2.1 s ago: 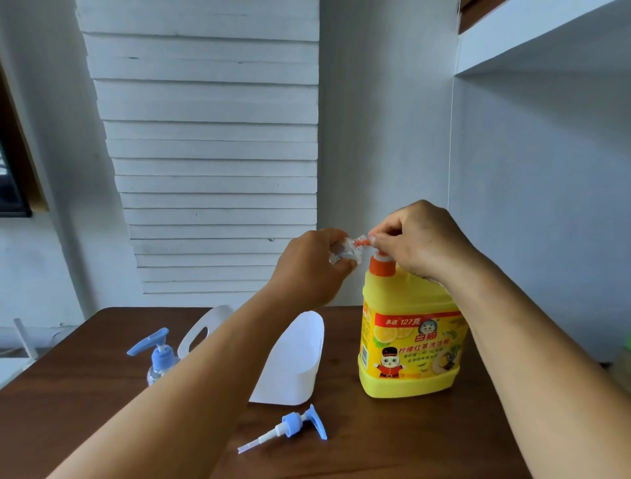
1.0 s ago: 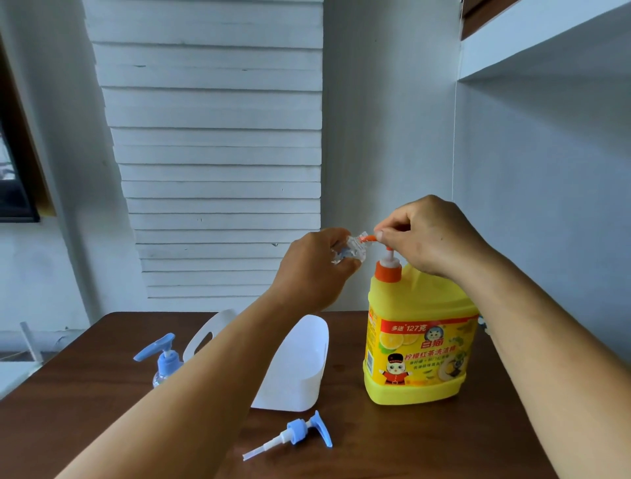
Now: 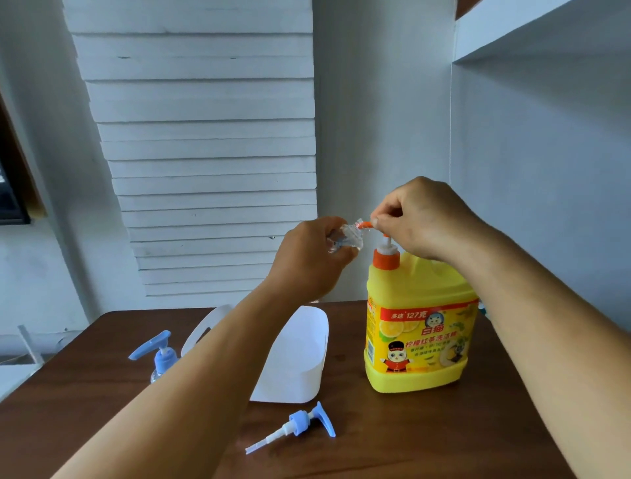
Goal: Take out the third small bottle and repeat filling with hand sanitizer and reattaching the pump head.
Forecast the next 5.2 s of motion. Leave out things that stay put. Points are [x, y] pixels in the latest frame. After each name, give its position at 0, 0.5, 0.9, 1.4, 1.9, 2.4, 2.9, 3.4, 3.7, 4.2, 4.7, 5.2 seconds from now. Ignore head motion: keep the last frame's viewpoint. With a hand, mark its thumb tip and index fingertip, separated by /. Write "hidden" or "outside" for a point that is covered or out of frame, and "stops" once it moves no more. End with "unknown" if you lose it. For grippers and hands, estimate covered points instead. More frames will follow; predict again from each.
orange pump of yellow jug: [373, 225] [373, 226] [374, 225] [375, 224] [374, 225] [373, 225] [373, 224] [374, 224] [374, 235] [384, 236] [385, 236] [376, 233]
left hand: [357, 243]/[353, 235] [357, 243]/[355, 238] [358, 244]/[354, 239] [357, 244]/[354, 239] [357, 244]/[353, 237] [357, 245]/[354, 237] [357, 245]/[353, 241] [358, 246]/[354, 243] [359, 255]/[354, 252] [360, 254]/[355, 249] stops

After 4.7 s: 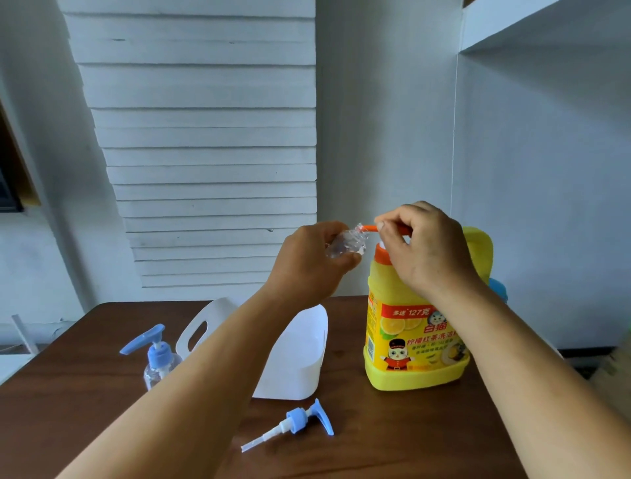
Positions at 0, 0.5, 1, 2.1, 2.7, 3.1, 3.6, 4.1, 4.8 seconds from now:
small clear bottle: [347, 244] [346, 242] [348, 240] [346, 244] [345, 244] [345, 244] [346, 243] [352, 249] [337, 259]
orange pump of yellow jug: [387, 229] [378, 227] [377, 223] [378, 220] [377, 220] [376, 227] [376, 226] [379, 217] [374, 217]
left hand: [359, 248]/[357, 239] [360, 247]/[358, 241] [360, 245]/[358, 237] [359, 248]/[355, 235] [358, 249]/[353, 235] [358, 249]/[353, 231] [358, 248]/[353, 234] [364, 250]/[352, 232] [347, 259]/[337, 239]
right hand: [384, 214]/[378, 220] [383, 212]/[378, 215] [379, 212]/[374, 215] [382, 208]/[376, 213] [380, 208]/[375, 217] [378, 214]/[373, 222] [380, 213]/[375, 217] [382, 203]/[377, 208] [374, 201]/[365, 196]

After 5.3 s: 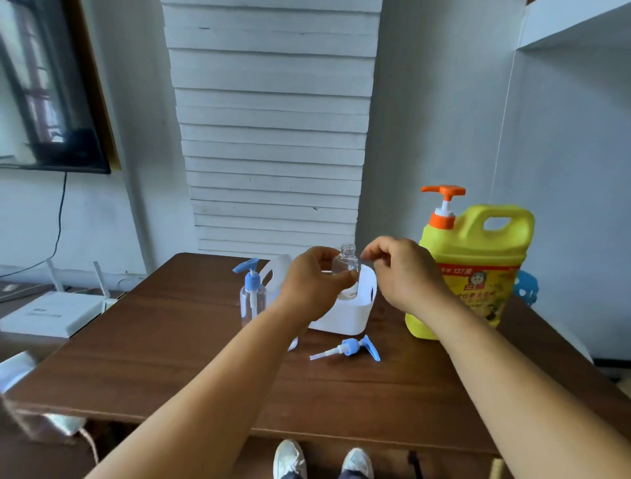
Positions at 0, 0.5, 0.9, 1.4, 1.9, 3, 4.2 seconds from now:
small clear bottle: [346, 272] [324, 329] [316, 346] [318, 345] [318, 347] [322, 349] [324, 349]
blue pump head with tube: [350, 347] [350, 347] [356, 346] [354, 304] [354, 308] [322, 317] [324, 318]
left hand: [356, 270]/[344, 255] [333, 333]/[319, 306] [324, 347]/[312, 321] [324, 346]/[312, 318] [325, 347]/[313, 316] [327, 349]/[322, 320] [326, 350]/[326, 320]
right hand: [380, 255]/[361, 254] [351, 336]/[339, 320] [354, 346]/[350, 337] [349, 313]/[345, 303] [348, 313]/[344, 308] [309, 330]/[313, 321] [321, 322]/[308, 305]

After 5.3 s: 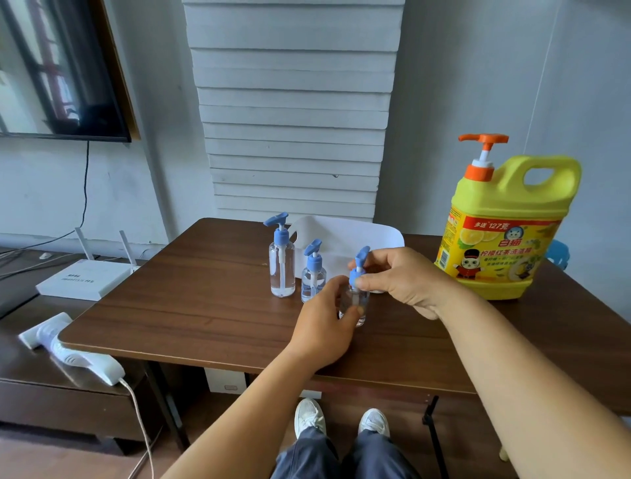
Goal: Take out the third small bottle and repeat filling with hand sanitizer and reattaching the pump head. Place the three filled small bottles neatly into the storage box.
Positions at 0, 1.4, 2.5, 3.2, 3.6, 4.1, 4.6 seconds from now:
tall clear pump bottle: [282, 263] [282, 263] [282, 263] [282, 263] [273, 253] [294, 195] [319, 203]
small clear pump bottle: [314, 278] [314, 278] [314, 278] [314, 278] [310, 283] [330, 213] [336, 224]
left hand: [359, 301]/[356, 276] [363, 300]/[359, 278] [375, 305]/[356, 275] [279, 232]/[267, 211] [283, 234]/[292, 219] [303, 165]/[308, 160] [321, 192]/[326, 191]
right hand: [346, 283]/[347, 275] [349, 280]/[356, 273] [353, 284]/[357, 264] [310, 239]/[314, 222] [316, 255]/[303, 247] [341, 176]/[318, 178] [346, 204]/[330, 201]

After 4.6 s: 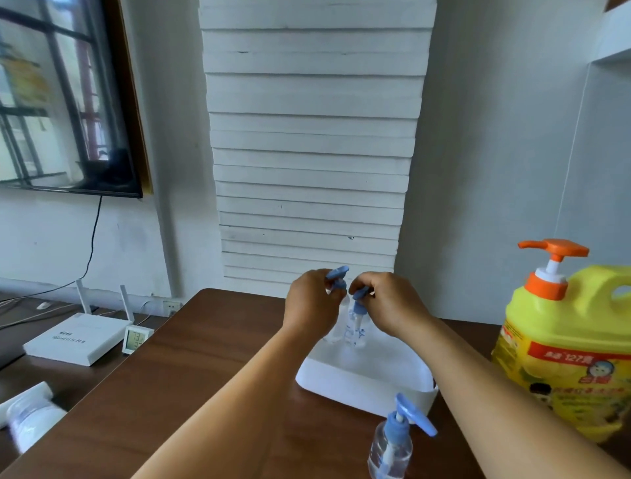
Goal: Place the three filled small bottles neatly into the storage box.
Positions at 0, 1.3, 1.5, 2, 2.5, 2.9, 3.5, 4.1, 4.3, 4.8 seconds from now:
small clear bottle: [389, 455] [389, 455] [393, 452] [375, 349] [363, 355] [284, 307] stops
blue pump head with tube: [397, 424] [396, 420] [400, 413] [380, 321] [366, 328] [287, 285] stops
tall clear pump bottle: [338, 314] [313, 340] stops
small clear pump bottle: [356, 325] [340, 352] stops
white plastic storage box: [369, 365] [369, 365] [369, 365] [369, 365] [369, 365] [369, 365] [363, 402] [313, 367] [282, 340] [266, 319]
left hand: [338, 283]/[345, 280] [354, 381]/[348, 380] [357, 392]/[351, 389] [343, 370]/[321, 390] [328, 360]/[308, 318] [315, 357]/[285, 318] [299, 359]/[279, 328] [248, 361]/[240, 319] [222, 338]/[219, 301] [212, 315]/[213, 286]
right hand: [368, 299]/[348, 293] [386, 419]/[384, 415] [403, 410]/[391, 410] [393, 310]/[395, 313] [368, 315]/[369, 319] [374, 316]/[384, 307] [415, 352]/[428, 324] [381, 343]/[374, 323] [346, 329]/[340, 309] [324, 312]/[325, 294]

